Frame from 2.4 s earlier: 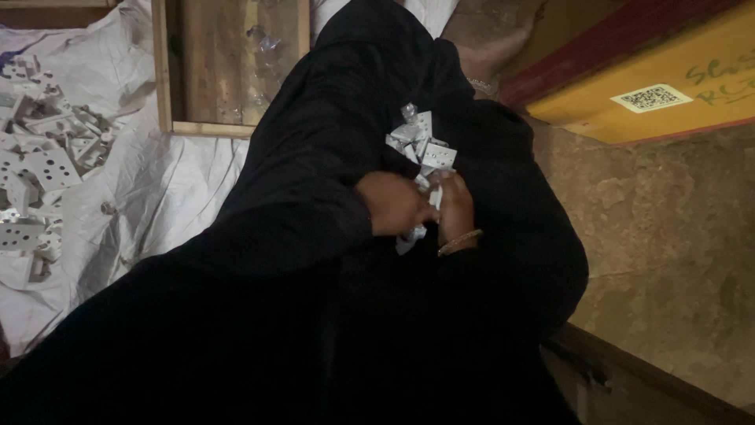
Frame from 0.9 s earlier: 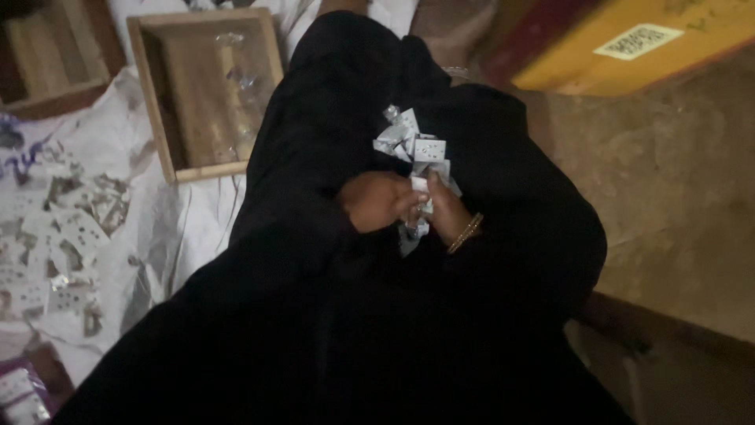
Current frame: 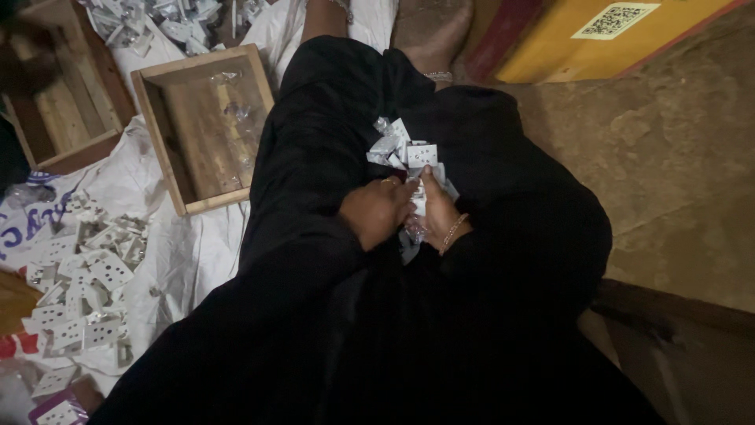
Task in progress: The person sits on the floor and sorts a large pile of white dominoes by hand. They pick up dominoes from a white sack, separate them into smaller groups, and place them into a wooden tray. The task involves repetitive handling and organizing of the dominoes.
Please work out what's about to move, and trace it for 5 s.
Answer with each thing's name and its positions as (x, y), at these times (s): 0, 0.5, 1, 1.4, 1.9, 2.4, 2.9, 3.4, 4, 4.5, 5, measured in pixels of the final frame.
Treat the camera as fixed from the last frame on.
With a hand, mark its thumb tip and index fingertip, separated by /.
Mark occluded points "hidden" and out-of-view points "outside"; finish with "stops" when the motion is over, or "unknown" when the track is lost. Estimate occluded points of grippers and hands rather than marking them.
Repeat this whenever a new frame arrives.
white dotted plastic tile: (419, 198) (416, 195) (420, 184) (415, 183) (408, 205) (424, 182) (428, 179) (424, 184) (421, 200) hidden hidden
thin metal tool: hidden hidden hidden (392, 178) (380, 159) (352, 135) (392, 158) (403, 176) hidden hidden hidden
left hand: (413, 208)/(414, 187) (406, 205)/(406, 200) (405, 191)/(395, 177) (398, 187)/(400, 177) (381, 169)/(385, 162) (363, 156)/(366, 142) (389, 174)/(397, 168) (413, 193)/(410, 188) (401, 194)/(417, 179) (411, 202)/(435, 191) (233, 146)/(233, 147)
right hand: (429, 163)/(400, 186) (425, 166)/(400, 195) (438, 162)/(407, 175) (422, 169)/(412, 167) (408, 194)/(402, 184) (434, 179)/(423, 159) (429, 178)/(426, 157) (433, 179)/(420, 164) (431, 180)/(427, 183) (442, 177)/(437, 176) (452, 168)/(456, 165)

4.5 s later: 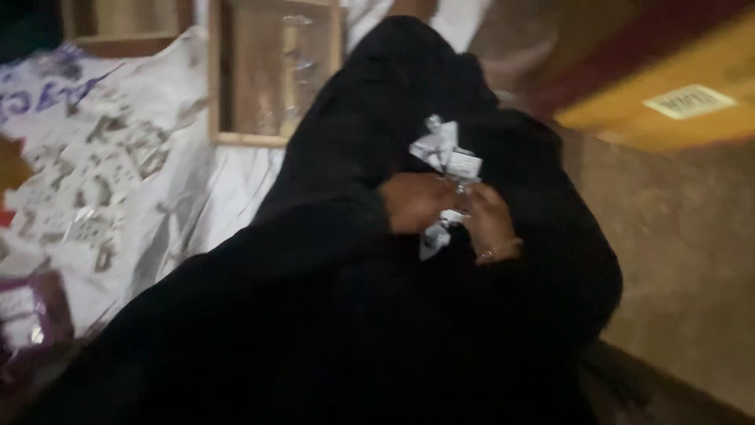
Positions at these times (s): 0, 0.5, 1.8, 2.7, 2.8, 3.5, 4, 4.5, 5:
white dotted plastic tile: hidden hidden (455, 206) (471, 194) (469, 198) (472, 201) (474, 199) (474, 197) (460, 202)
left hand: (440, 204)/(467, 201) (283, 90)/(281, 91) (426, 168)/(421, 163) (445, 182)/(442, 178) (451, 187)/(445, 181) (463, 224)/(444, 215) (469, 212)/(442, 231) (462, 216)/(437, 207) (464, 227)/(440, 212)
right hand: (471, 191)/(464, 188) (480, 185)/(484, 183) (462, 181)/(465, 182) (484, 182)/(474, 171) (482, 186)/(470, 172) (485, 177)/(472, 176) (500, 181)/(479, 185) (498, 173)/(477, 178) (469, 179)/(455, 191)

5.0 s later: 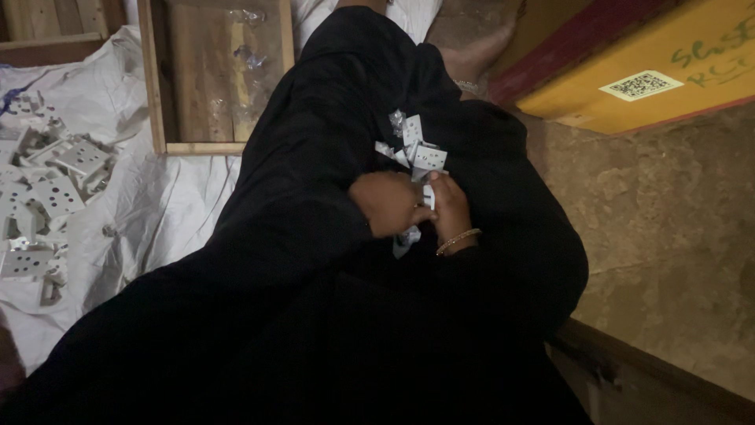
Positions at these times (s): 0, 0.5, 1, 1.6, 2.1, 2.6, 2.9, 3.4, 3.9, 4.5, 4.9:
white dotted plastic tile: (428, 196) (421, 196) (422, 196) (445, 187) (430, 187) (414, 176) (420, 168) (420, 173) (425, 175) hidden hidden
left hand: (433, 222)/(409, 208) (425, 175)/(411, 197) (429, 203)/(407, 207) (413, 239)/(395, 232) (427, 205)/(431, 172) (399, 170)/(392, 171) (406, 166)/(405, 173) (417, 194)/(420, 189) (416, 188)/(415, 162) (139, 111)/(128, 104) (247, 110)/(235, 94)
right hand: (436, 172)/(423, 185) (435, 174)/(421, 171) (440, 178)/(421, 180) (473, 167)/(434, 176) (459, 162)/(428, 158) (413, 179)/(416, 163) (424, 171)/(425, 155) (416, 180)/(418, 164) (427, 177)/(424, 164) (452, 175)/(445, 175) (445, 175)/(445, 165)

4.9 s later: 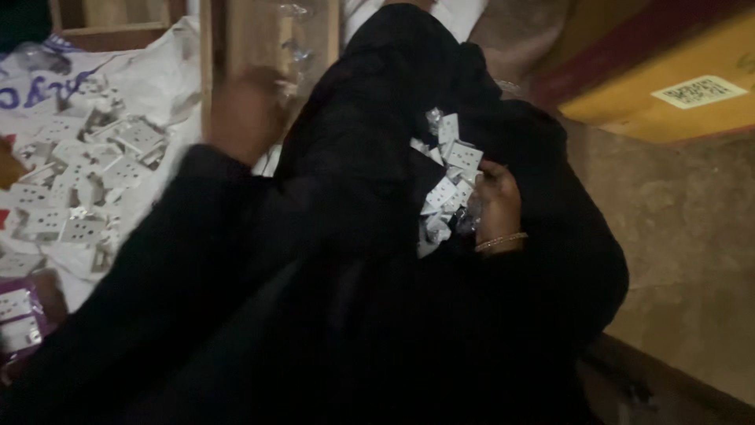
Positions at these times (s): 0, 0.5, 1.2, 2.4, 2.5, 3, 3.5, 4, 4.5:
white dotted plastic tile: (440, 195) (440, 195) (440, 195) (454, 190) (453, 192) (457, 190) (452, 188) (462, 187) (450, 193)
left hand: (294, 99)/(284, 84) (425, 161)/(416, 159) (426, 180)/(415, 169) (443, 202)/(434, 169) (446, 214)/(430, 174) (453, 215)/(427, 193) (456, 209)/(423, 223) (453, 210)/(424, 205) (455, 221)/(429, 208)
right hand: (479, 175)/(480, 165) (496, 173)/(490, 172) (487, 167)/(484, 156) (472, 171)/(453, 171) (472, 169)/(450, 172) (475, 167)/(456, 173) (466, 174)/(458, 168) (485, 164)/(454, 166) (460, 167)/(441, 179)

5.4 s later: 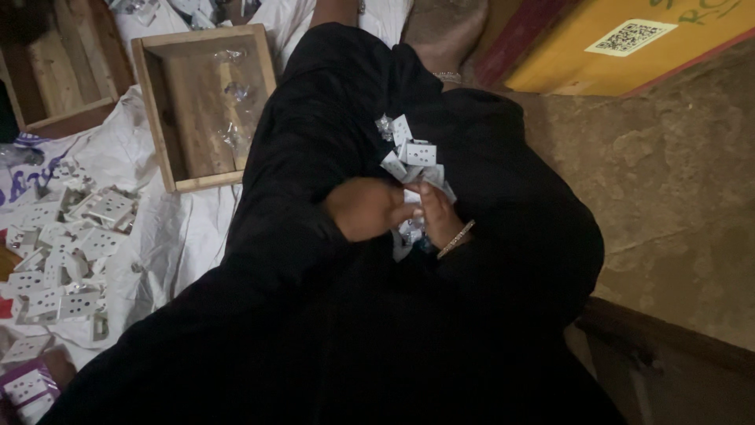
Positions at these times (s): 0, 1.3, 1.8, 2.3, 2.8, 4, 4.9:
white dotted plastic tile: (413, 201) (420, 203) (421, 193) (397, 181) (399, 196) (406, 188) (416, 177)
left hand: (418, 212)/(396, 215) (409, 209)/(417, 188) (405, 182)/(393, 152) (396, 173)/(399, 173) (394, 168)/(395, 168) (401, 191)/(401, 174) (398, 177)/(397, 173)
right hand: (429, 181)/(400, 194) (434, 162)/(406, 188) (436, 161)/(408, 180) (406, 179)/(402, 173) (393, 198)/(387, 182) (402, 201)/(401, 172) (413, 184)/(416, 170)

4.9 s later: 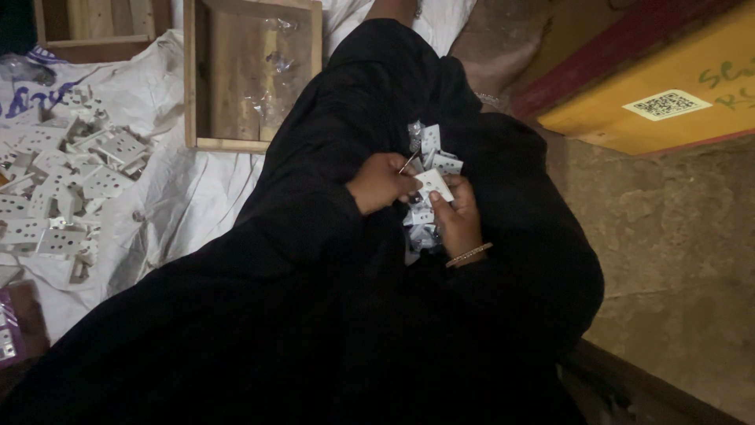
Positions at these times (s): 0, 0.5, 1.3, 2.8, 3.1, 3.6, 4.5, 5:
crumpled clear plastic wrappers: (426, 235) (426, 233) (422, 233) (440, 223) (398, 153) (263, 111) (257, 104) (263, 107)
left hand: (417, 183)/(416, 179) (426, 203)/(428, 196) (299, 106)/(288, 82) (429, 228)/(448, 212) (390, 162)/(394, 139) (265, 124)/(258, 110) (262, 114)/(240, 80) (390, 226)/(396, 206)
right hand: (431, 193)/(436, 180) (438, 183)/(439, 171) (416, 216)/(428, 177) (487, 197)/(427, 179) (444, 200)/(418, 185) (400, 213)/(397, 206) (403, 211)/(405, 201) (391, 216)/(393, 203)

